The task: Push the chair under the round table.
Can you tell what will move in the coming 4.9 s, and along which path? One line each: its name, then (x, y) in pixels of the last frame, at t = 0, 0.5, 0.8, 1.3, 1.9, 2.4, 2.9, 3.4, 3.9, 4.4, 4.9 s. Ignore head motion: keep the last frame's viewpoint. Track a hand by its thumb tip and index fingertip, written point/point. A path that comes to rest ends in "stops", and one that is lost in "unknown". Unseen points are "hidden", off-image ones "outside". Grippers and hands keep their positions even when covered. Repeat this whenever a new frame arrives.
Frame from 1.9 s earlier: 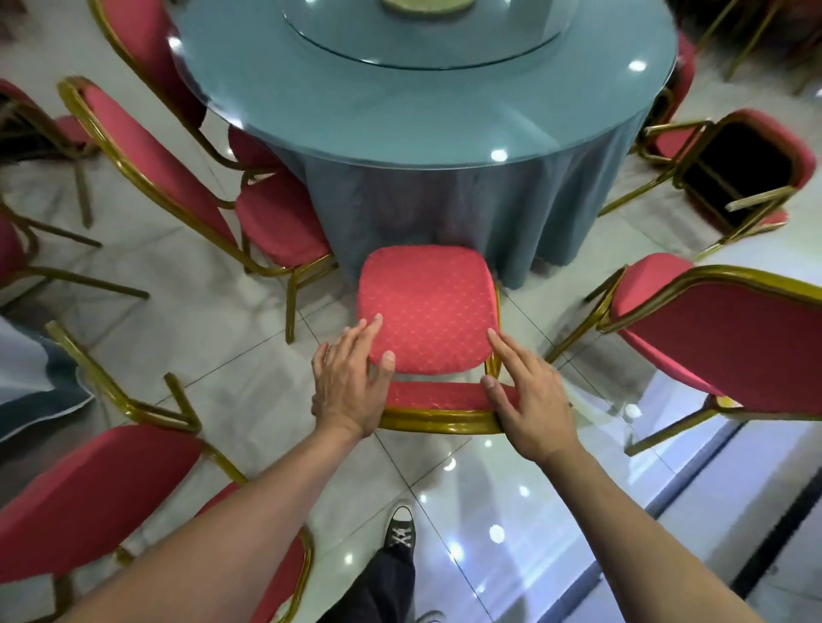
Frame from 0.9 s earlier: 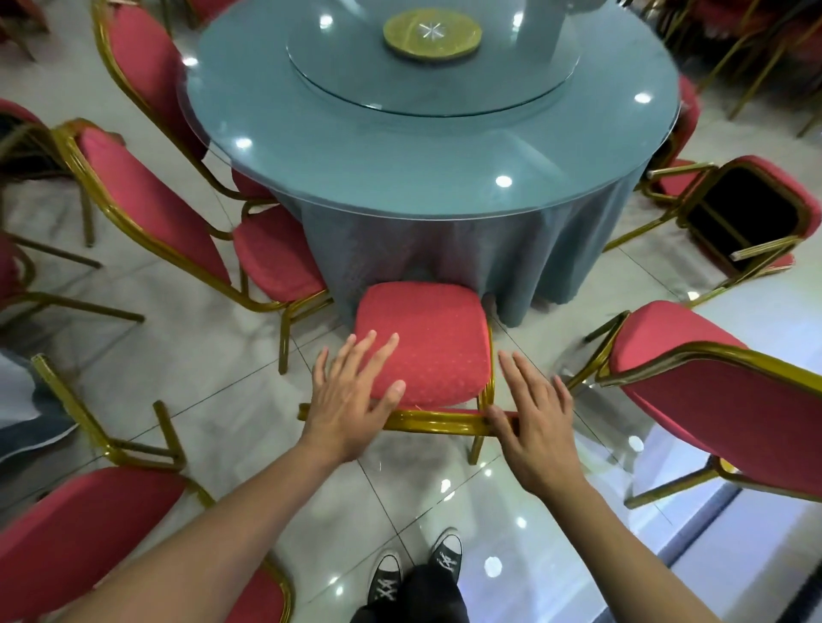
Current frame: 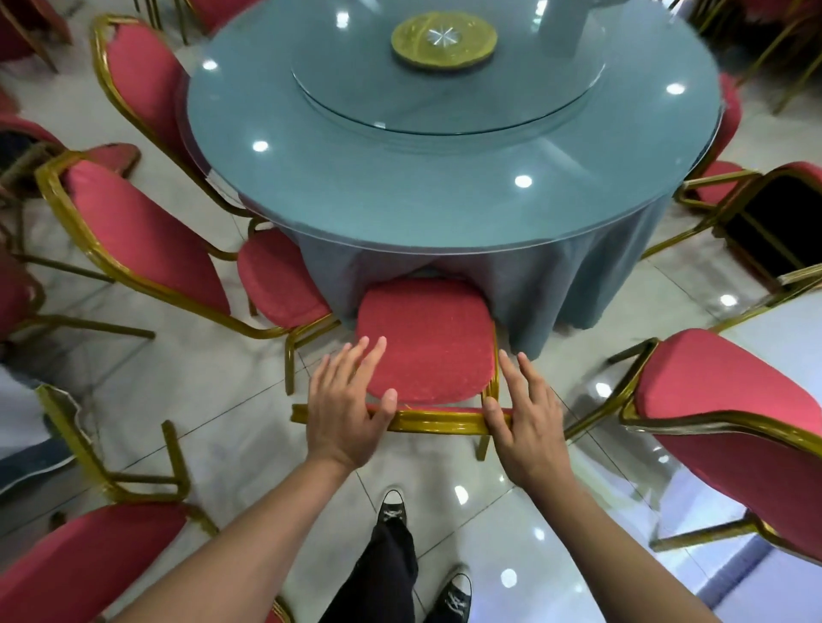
red chair with gold frame: (726, 421) (726, 421) (726, 421) (726, 421) (726, 421) (726, 421) (726, 421) (726, 421) (726, 421) (733, 437) (713, 429)
left hand: (386, 382)/(377, 339) (386, 386)/(380, 341) (383, 412)/(379, 358) (386, 380)/(381, 335) (405, 338)/(406, 304) (580, 311)/(591, 288) outside outside outside outside outside
right hand: (487, 392)/(501, 352) (484, 395)/(500, 353) (485, 425)/(497, 379) (489, 391)/(503, 352) (505, 358)/(525, 314) (695, 371)/(745, 329) outside outside outside outside outside

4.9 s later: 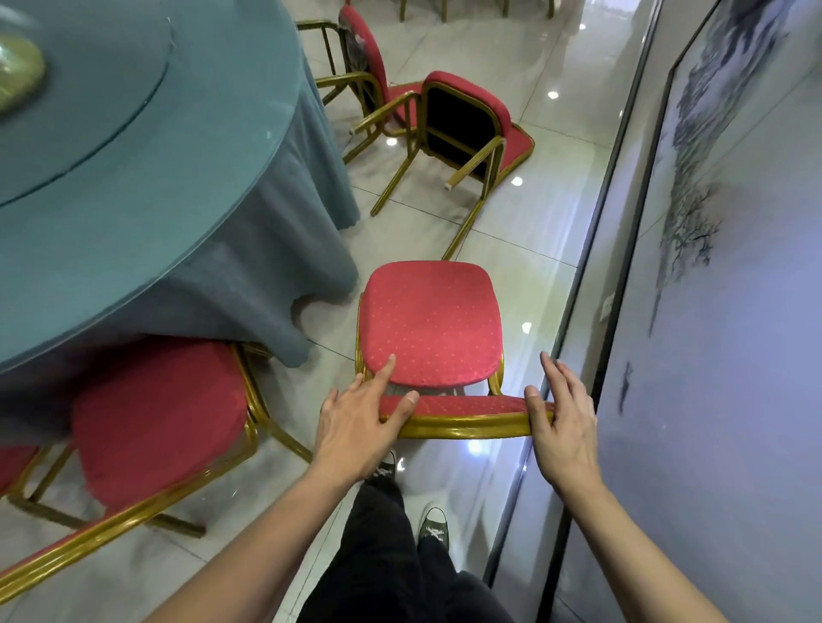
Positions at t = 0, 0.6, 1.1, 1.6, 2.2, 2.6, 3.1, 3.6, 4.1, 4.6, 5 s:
red chair with gold frame: (433, 347) (347, 332) (347, 336) (348, 334) (342, 323) (339, 313) (336, 309) (308, 286) (300, 278) (300, 276) (293, 269)
left hand: (412, 391)/(392, 352) (332, 376)/(301, 347) (342, 371)/(310, 336) (364, 346)/(326, 319) (333, 320)/(300, 302) (379, 321)/(347, 318) (356, 339)/(335, 323) (333, 260)/(316, 272) (331, 240)/(314, 258) (333, 238)/(316, 255) (326, 226)/(310, 248)
right hand: (535, 385)/(545, 353) (427, 292)/(424, 261) (436, 292)/(427, 259) (424, 300)/(410, 262) (399, 276)/(377, 244) (408, 261)/(414, 273) (420, 281)/(403, 270) (380, 224)/(375, 216) (370, 208)/(370, 195) (369, 205)/(355, 189) (359, 197)/(355, 182)

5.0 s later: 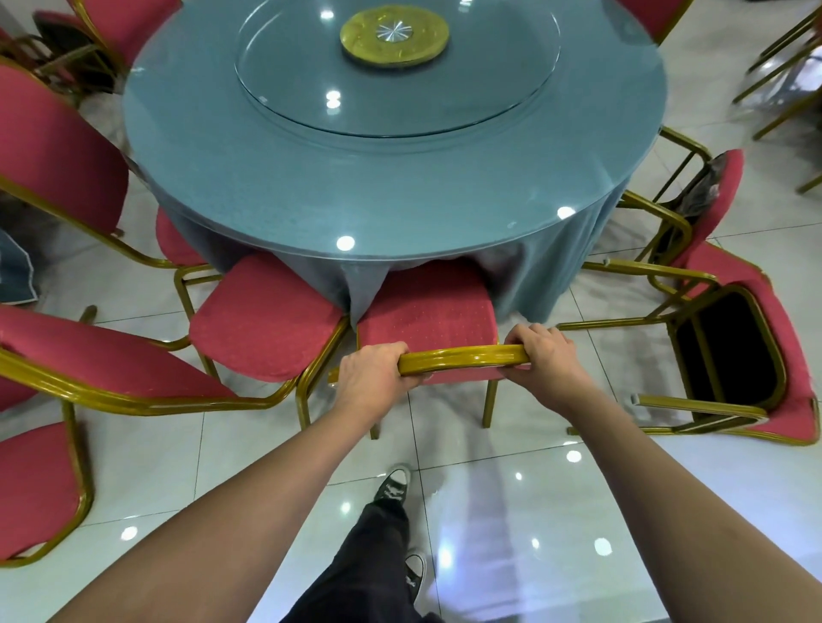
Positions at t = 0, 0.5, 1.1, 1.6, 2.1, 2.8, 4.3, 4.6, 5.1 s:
red chair with gold frame: (429, 324) (429, 333) (489, 333) stops
left hand: (435, 369)/(405, 369) (442, 363)/(425, 350) (495, 293)/(488, 291) (773, 293)/(732, 297) outside outside outside outside outside
right hand: (497, 368)/(510, 352) (495, 373)/(505, 332) (556, 313)/(563, 281) outside outside outside outside outside outside

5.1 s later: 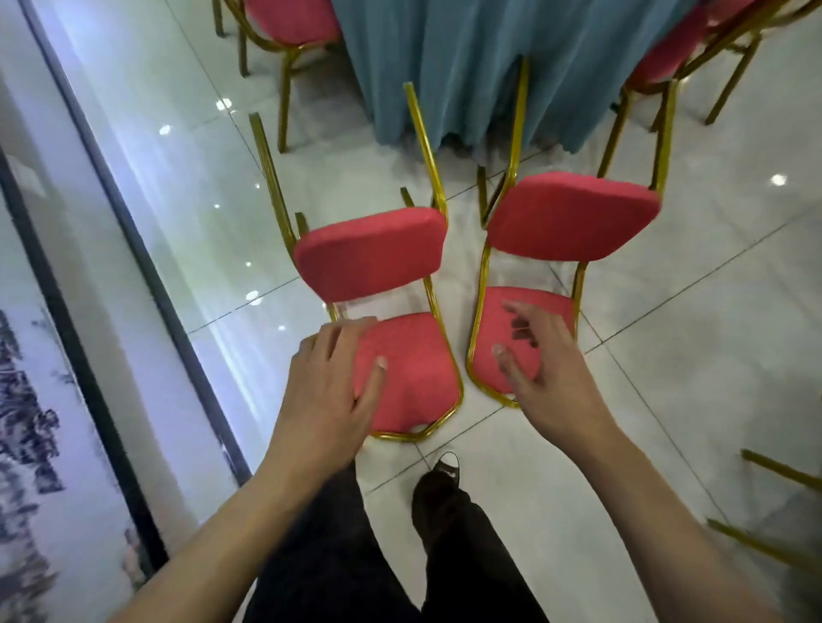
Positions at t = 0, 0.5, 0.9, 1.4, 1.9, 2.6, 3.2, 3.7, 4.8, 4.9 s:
red chair with gold frame: (381, 295) (381, 295) (381, 295) (392, 370) (384, 378) (322, 369) (235, 287) (215, 200) outside outside
left hand: (379, 365)/(376, 327) (379, 387)/(369, 366) (381, 400)/(368, 382) (385, 405)/(370, 386) (371, 420)/(355, 400) (283, 459)/(279, 429) (242, 379)/(239, 337) (233, 279)/(239, 247) (259, 59)/(254, 39) (261, 58)/(255, 36)
right hand: (497, 350)/(504, 308) (442, 374)/(451, 351) (439, 389)/(449, 368) (428, 390)/(442, 365) (424, 406)/(440, 380) (396, 429)/(428, 401) (318, 365)/(337, 315) (335, 284)/(353, 237) (360, 65)/(378, 56) (363, 62)/(383, 62)

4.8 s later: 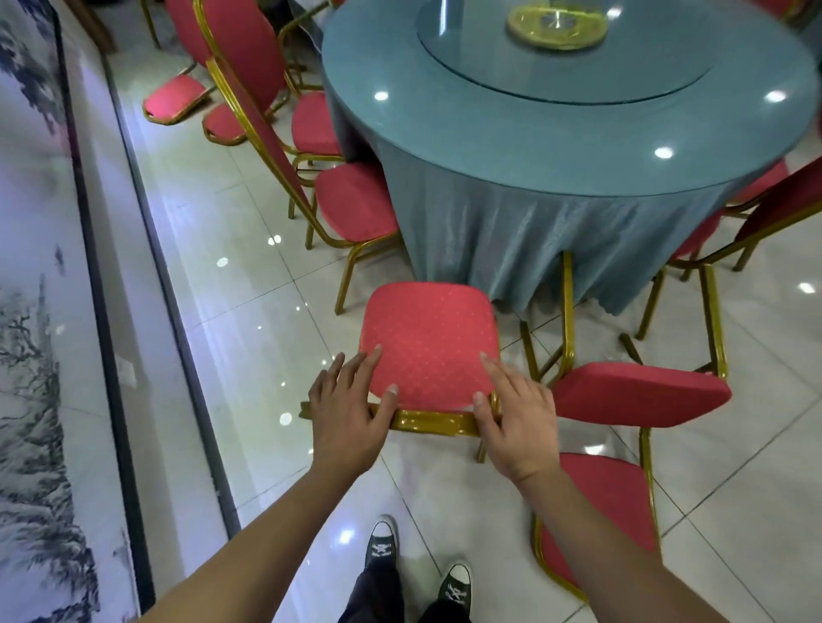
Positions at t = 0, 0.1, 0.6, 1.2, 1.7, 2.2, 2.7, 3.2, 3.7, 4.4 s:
red chair with gold frame: (426, 360) (424, 360) (422, 333) (440, 305) (451, 278) (453, 268) (447, 268) stops
left hand: (390, 382)/(377, 347) (390, 380)/(378, 344) (363, 321)/(363, 292) (388, 263)/(391, 249) (405, 213)/(407, 216) (406, 188)/(407, 192) (390, 177)/(393, 178) (389, 177)/(391, 177) (391, 177)/(400, 164) (538, 243)/(562, 221)
right hand: (480, 388)/(483, 355) (483, 387)/(488, 358) (434, 349)/(455, 324) (453, 284)/(471, 273) (469, 232)/(482, 229) (465, 207)/(477, 211) (445, 198)/(460, 201) (444, 201)/(460, 202) (450, 202)/(473, 184) (626, 299)/(684, 285)

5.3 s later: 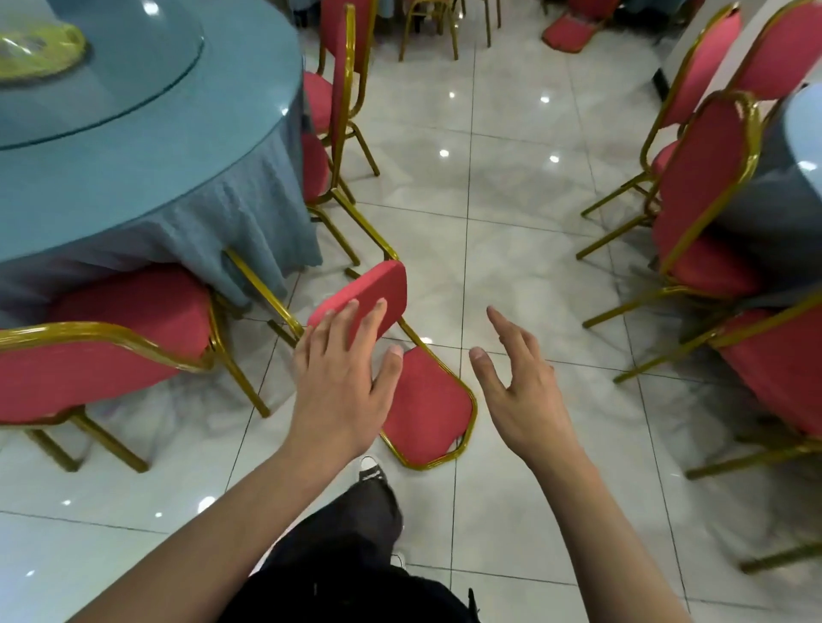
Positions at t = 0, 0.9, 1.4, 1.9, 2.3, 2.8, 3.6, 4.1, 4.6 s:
red chair with gold frame: (383, 321) (383, 321) (383, 321) (383, 321) (406, 386) (419, 379) (419, 307) (415, 272) (399, 240)
left hand: (392, 345)/(379, 303) (417, 263)/(396, 248) (441, 356)/(417, 345) (434, 420)/(415, 411) (423, 438)/(399, 433) (429, 434)/(411, 429) (464, 392)/(441, 400) (472, 331)/(447, 344) (465, 253)/(433, 247)
right hand: (478, 348)/(490, 307) (486, 257)/(479, 232) (476, 314)/(466, 290) (458, 395)/(454, 373) (452, 400)/(452, 375) (470, 382)/(469, 363) (506, 315)/(501, 303) (502, 262)/(495, 270) (483, 236)/(461, 224)

